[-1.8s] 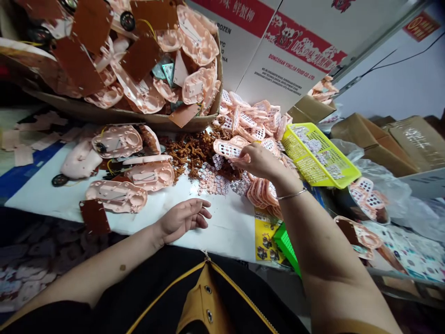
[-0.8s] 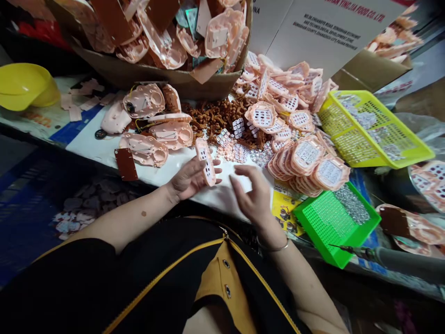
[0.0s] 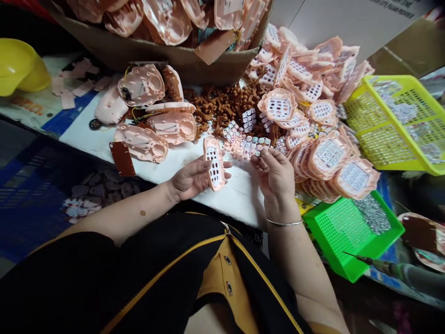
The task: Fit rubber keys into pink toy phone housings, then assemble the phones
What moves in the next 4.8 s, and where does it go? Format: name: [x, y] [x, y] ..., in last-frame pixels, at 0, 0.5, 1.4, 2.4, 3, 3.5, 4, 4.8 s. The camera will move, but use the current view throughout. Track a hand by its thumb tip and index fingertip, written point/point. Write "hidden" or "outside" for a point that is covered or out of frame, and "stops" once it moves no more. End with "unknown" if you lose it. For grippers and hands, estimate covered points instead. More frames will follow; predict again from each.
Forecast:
pink toy phone housing: [214, 164] [214, 164] [215, 166] [218, 167] [209, 164] [206, 160] [207, 161] [212, 166]
white rubber keypad: [258, 146] [244, 160] [236, 159] [218, 165] [209, 161] [206, 157] [207, 158] [211, 163]
small pink key strip: hidden hidden hidden hidden hidden hidden [240, 163] [227, 170]
left hand: [212, 163]/[222, 158] [209, 163]/[222, 159] [211, 163]/[224, 161] [211, 169]/[223, 168] [196, 158]/[218, 156] [197, 148]/[216, 151] [198, 152]/[216, 153] [207, 164]/[220, 158]
right hand: [262, 149]/[264, 151] [255, 164]/[262, 161] [241, 171]/[240, 167] [214, 192]/[210, 181] [235, 150]/[231, 149] [227, 154]/[227, 158] [241, 163]/[240, 168] [229, 175]/[228, 168]

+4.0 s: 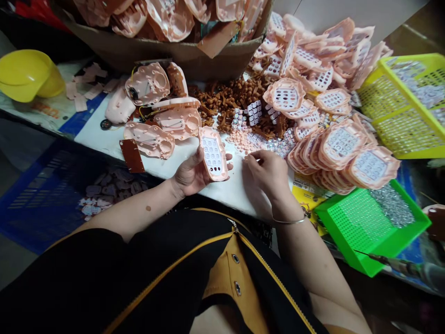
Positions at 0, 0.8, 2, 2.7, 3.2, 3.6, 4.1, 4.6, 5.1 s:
pink toy phone housing: [213, 155] [218, 159] [273, 162] [285, 176] [276, 158] [276, 149] stops
pink toy phone housing: [286, 96] [286, 96] [286, 96] [286, 96] [300, 90] [299, 93] [299, 93] [325, 55] [245, 119]
white rubber keypad: [213, 152] [218, 156] [272, 160] [283, 176] [274, 156] [274, 149] stops
small pink key strip: [246, 157] [234, 162] hidden hidden hidden hidden hidden hidden hidden
left hand: [204, 145]/[222, 146] [214, 156]/[226, 151] [222, 155]/[231, 153] [280, 150]/[281, 146] [273, 131]/[283, 123] [274, 120]/[289, 120] [253, 130]/[268, 131] [245, 133]/[255, 112] [222, 86]/[275, 109]
right hand: [248, 156]/[246, 161] [236, 167]/[234, 160] [269, 186]/[269, 180] [282, 200]/[284, 194] [272, 176]/[269, 174] [271, 168]/[266, 168] [309, 111]/[302, 120] [316, 72]/[310, 84] [251, 147]/[238, 137]

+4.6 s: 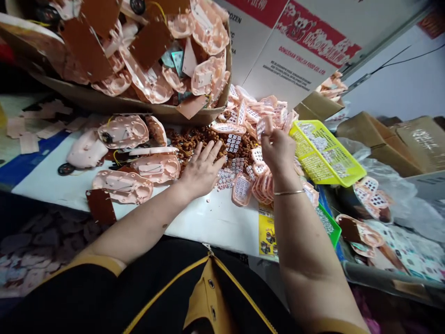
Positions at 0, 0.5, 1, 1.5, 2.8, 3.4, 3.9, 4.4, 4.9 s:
pink toy phone housing: [266, 127] [221, 174] [197, 187] [196, 188] [202, 200] [202, 203] [201, 199] [193, 190] [196, 192]
white rubber keypad: hidden hidden hidden hidden [209, 195] [205, 194] [202, 196] [192, 188] [196, 189]
left hand: [219, 177]/[226, 160] [203, 155]/[241, 165] [173, 164]/[210, 171] [180, 168]/[207, 178] [191, 178]/[217, 191] [197, 187]/[219, 190] [193, 181]/[216, 192] [173, 171]/[204, 177] [178, 171]/[208, 178]
right hand: [263, 136]/[260, 141] [227, 194]/[217, 189] [236, 197]/[232, 190] [227, 180]/[223, 173] [214, 209]/[214, 192] [211, 207]/[206, 192] [201, 218]/[196, 204] [227, 192]/[227, 188] [226, 187]/[222, 187]

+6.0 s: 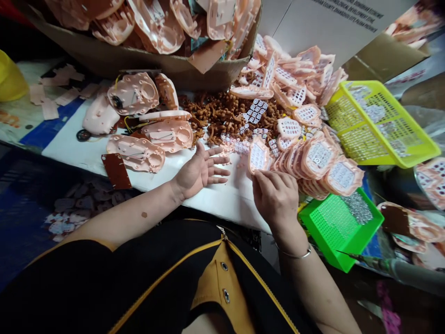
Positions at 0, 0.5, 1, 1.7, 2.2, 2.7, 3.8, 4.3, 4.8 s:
pink toy phone housing: [259, 157] [263, 160] [262, 162] [261, 163] [263, 158] [267, 153] stops
pink toy phone housing: [307, 114] [307, 114] [307, 114] [307, 114] [307, 114] [307, 114] [307, 114] [307, 114] [293, 120]
left hand: [201, 136]/[224, 151] [252, 173]/[258, 156] [256, 149]/[263, 146] [264, 145]/[278, 149] [272, 134]/[283, 131] [262, 121]/[274, 117] [248, 114]/[255, 114] [259, 160]/[264, 154] [258, 171]/[264, 168]
right hand: [252, 178]/[251, 174] [256, 178]/[256, 174] [257, 181]/[253, 179] [254, 182]/[249, 180] [257, 176]/[251, 175] [281, 161]/[279, 154] [260, 165]/[257, 160] [288, 121]/[286, 121] unknown

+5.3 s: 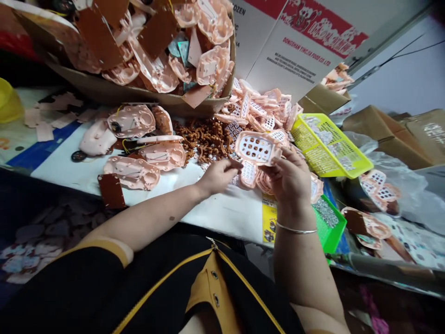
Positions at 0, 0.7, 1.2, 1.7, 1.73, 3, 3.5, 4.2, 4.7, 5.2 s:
pink toy phone housing: [257, 148] [195, 189] [193, 190] [190, 187] [190, 188] [202, 190] [210, 191] [201, 190] [205, 193] [205, 194]
white rubber keypad: hidden hidden hidden hidden hidden [237, 178] [237, 178] [237, 178] [243, 171] [238, 188]
left hand: [235, 169]/[241, 169] [189, 177]/[202, 179] [185, 175]/[201, 175] [184, 175]/[200, 174] [184, 175]/[201, 174] [199, 174]/[214, 178] [207, 178]/[223, 183] [197, 175]/[215, 179] [201, 179]/[217, 182] [201, 184]/[217, 184]
right hand: [273, 158]/[275, 148] [236, 182]/[235, 180] [215, 185]/[215, 184] [226, 177]/[225, 176] [224, 177]/[225, 179] [237, 196]/[230, 193] [228, 217]/[216, 215] [240, 194]/[234, 187] [250, 175]/[244, 174] [250, 191]/[246, 190]

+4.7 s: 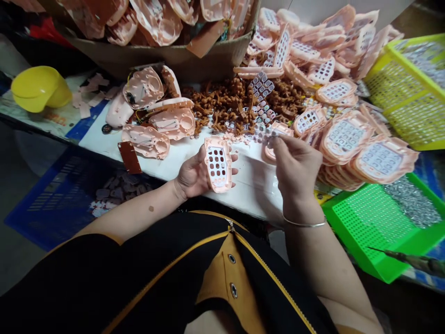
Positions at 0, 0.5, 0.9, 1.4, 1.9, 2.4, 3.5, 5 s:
pink toy phone housing: [218, 164] [217, 168] [223, 180] [222, 171] [220, 166] [223, 169] [216, 168] [277, 136]
white rubber keypad: [264, 135] [253, 155] [251, 168] [247, 162] [226, 167] [222, 165] [215, 166] [277, 135]
left hand: [205, 144]/[228, 149] [204, 149]/[228, 152] [215, 165]/[236, 168] [210, 157]/[233, 162] [209, 146]/[229, 154] [213, 150]/[231, 159] [201, 142]/[228, 153] [258, 134]/[266, 129]
right hand: [272, 139]/[266, 140] [269, 158]/[265, 159] [260, 163]/[256, 165] [250, 162]/[247, 156] [241, 180]/[234, 172] [232, 182]/[223, 174] [215, 199]/[220, 174] [264, 153]/[266, 151]

